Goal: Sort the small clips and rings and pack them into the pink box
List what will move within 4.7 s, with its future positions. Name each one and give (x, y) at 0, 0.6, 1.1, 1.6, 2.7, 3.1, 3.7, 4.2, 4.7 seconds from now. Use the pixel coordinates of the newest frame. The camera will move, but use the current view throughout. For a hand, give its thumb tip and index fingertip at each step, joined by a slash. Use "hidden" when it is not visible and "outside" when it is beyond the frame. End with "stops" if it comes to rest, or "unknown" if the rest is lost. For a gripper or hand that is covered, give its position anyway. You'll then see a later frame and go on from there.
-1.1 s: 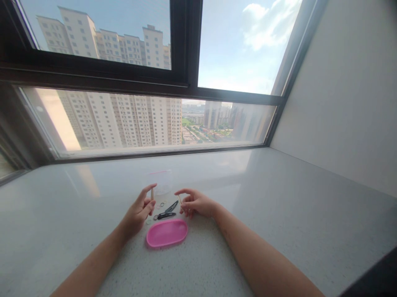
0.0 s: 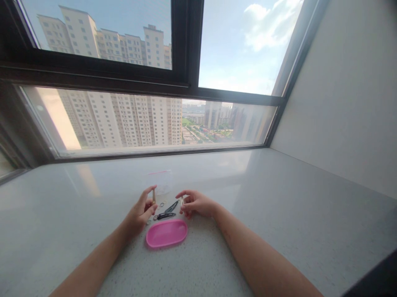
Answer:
beige hair clip: (154, 196) (153, 196) (153, 196) (154, 196) (160, 200) (164, 202) (166, 203) stops
beige hair clip: (182, 203) (182, 204) (183, 203) (181, 202) (173, 201) (172, 201) (171, 202) stops
left hand: (156, 204)/(156, 188) (156, 205)/(155, 188) (156, 204)/(154, 187) (158, 206)/(156, 188) (161, 211)/(162, 191) (163, 213)/(166, 192) stops
right hand: (182, 210)/(177, 200) (184, 216)/(175, 198) (184, 216)/(175, 196) (181, 216)/(174, 193) (170, 217)/(170, 187) (170, 215)/(170, 188) (169, 215)/(167, 192) stops

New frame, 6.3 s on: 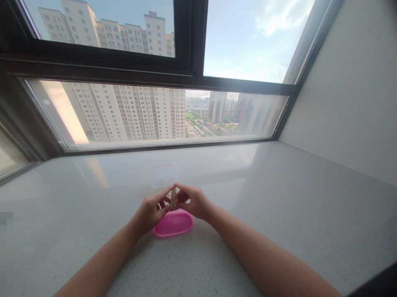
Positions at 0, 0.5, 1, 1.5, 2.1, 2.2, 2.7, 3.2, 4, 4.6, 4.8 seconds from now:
beige hair clip: (172, 197) (172, 196) (172, 196) (172, 196) (173, 195) (173, 196) (171, 194) (172, 194) (172, 196) (157, 183) (153, 182)
beige hair clip: (176, 196) (176, 195) (176, 195) (175, 195) (176, 195) (176, 195) (175, 193) (175, 193) (174, 195) (160, 183) (156, 182)
left hand: (172, 206)/(175, 187) (172, 205)/(173, 186) (173, 205)/(173, 185) (174, 205)/(174, 185) (175, 206)/(173, 185) (175, 206)/(173, 185) (174, 205)/(172, 183) (175, 204)/(173, 182) (176, 204)/(174, 184) (160, 188)/(158, 184) (154, 184)/(153, 181)

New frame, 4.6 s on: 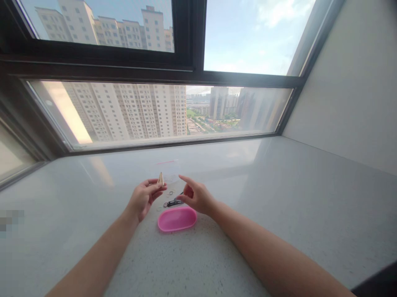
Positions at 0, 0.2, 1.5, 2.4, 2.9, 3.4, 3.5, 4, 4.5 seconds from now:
beige hair clip: (163, 180) (159, 179) (174, 180) stops
black snap hair clip: (175, 204) (175, 204) (176, 202) (171, 186) (165, 179) (167, 182) (166, 182) (167, 186) (170, 189)
black snap hair clip: (178, 198) (178, 198) (181, 198) (185, 186) (189, 180) (185, 183) (189, 177) (184, 183) (180, 188)
left hand: (163, 185)/(161, 181) (157, 181)/(156, 178) (175, 204)/(175, 204) (167, 186)/(169, 190) (166, 184)/(164, 185) (168, 187)/(168, 189) (167, 187)/(166, 187) (171, 192)/(169, 191) (172, 195)/(171, 186)
right hand: (178, 200)/(179, 177) (179, 198)/(179, 177) (186, 197)/(183, 196) (186, 192)/(182, 188) (189, 182)/(188, 183) (184, 191)/(184, 185) (188, 185)/(189, 182) (184, 192)/(183, 181) (182, 198)/(178, 180)

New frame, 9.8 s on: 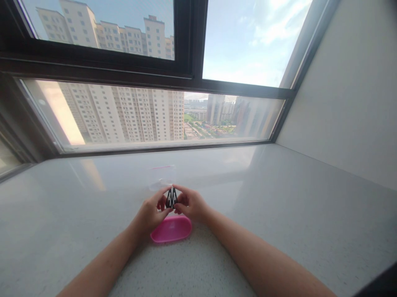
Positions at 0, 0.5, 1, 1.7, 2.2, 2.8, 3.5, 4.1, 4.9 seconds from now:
left hand: (169, 207)/(172, 188) (170, 207)/(172, 187) (169, 207)/(171, 187) (167, 205)/(169, 186) (167, 203)/(169, 186) (167, 201)/(167, 184) stops
right hand: (175, 208)/(173, 186) (175, 208)/(172, 186) (176, 208)/(172, 186) (178, 204)/(175, 182) (180, 204)/(174, 184) (179, 204)/(175, 184) (180, 201)/(175, 187) (181, 203)/(176, 186) (183, 203)/(175, 187)

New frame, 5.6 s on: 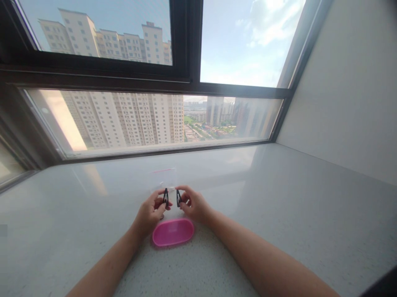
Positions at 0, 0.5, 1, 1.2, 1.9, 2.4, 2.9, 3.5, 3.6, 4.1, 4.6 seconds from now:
right hand: (183, 206)/(175, 190) (183, 205)/(175, 190) (184, 206)/(175, 191) (183, 206)/(175, 190) (182, 205)/(176, 189) (182, 201)/(178, 188) (180, 202)/(179, 198) (182, 199)/(182, 197) (182, 199)/(182, 197) (182, 200)/(181, 195) (181, 202)/(181, 199)

